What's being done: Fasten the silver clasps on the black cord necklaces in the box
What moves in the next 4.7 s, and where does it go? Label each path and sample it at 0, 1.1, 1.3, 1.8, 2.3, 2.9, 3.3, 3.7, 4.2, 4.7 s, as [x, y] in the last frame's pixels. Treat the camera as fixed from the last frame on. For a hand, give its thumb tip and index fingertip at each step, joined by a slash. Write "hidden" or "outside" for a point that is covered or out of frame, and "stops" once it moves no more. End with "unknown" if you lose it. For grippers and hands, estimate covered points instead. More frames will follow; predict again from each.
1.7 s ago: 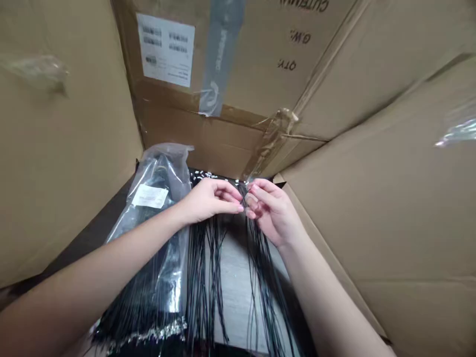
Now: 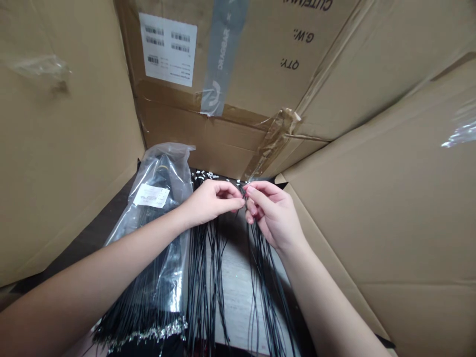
left hand: [246, 205]/[241, 207] [244, 190]/[239, 192] [246, 188]/[239, 194] [251, 192]/[242, 194] [247, 189]/[241, 194] [242, 191]/[239, 194] [242, 191]/[240, 195] [240, 193]/[239, 195] [240, 192]/[237, 195] [234, 191]/[236, 197]

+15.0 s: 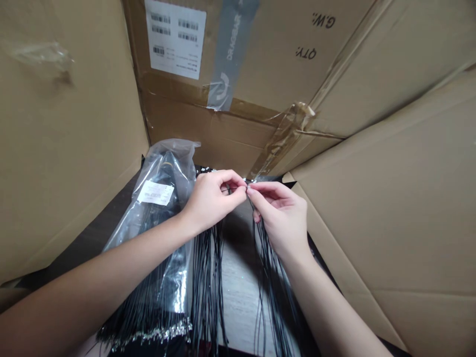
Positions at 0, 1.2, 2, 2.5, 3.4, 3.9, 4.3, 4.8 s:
right hand: [248, 189]/[249, 188] [247, 189]/[247, 188] [249, 189]/[247, 188] [250, 194]/[246, 197] [250, 194]/[246, 197] [249, 194]/[246, 194] [251, 194]/[247, 197] [250, 196]/[246, 199]

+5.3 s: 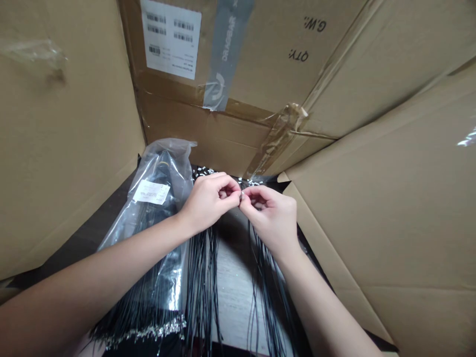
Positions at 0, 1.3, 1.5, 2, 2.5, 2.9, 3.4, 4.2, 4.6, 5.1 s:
right hand: [244, 196]/[240, 200] [241, 187]/[243, 190] [242, 187]/[245, 187] [240, 190]/[240, 185] stops

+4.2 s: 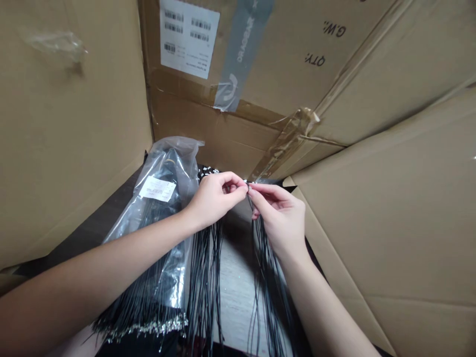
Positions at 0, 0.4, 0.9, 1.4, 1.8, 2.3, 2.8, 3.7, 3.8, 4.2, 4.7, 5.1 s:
right hand: [249, 190]/[250, 186] [248, 190]/[248, 186] [246, 191]/[246, 187] [244, 194]/[244, 192] [243, 193]/[242, 189] [243, 191]/[245, 195] [248, 191]/[249, 195] [251, 192]/[253, 193] [250, 192]/[251, 192] [246, 190]/[248, 193] [248, 188]/[249, 188] [247, 193]/[250, 189]

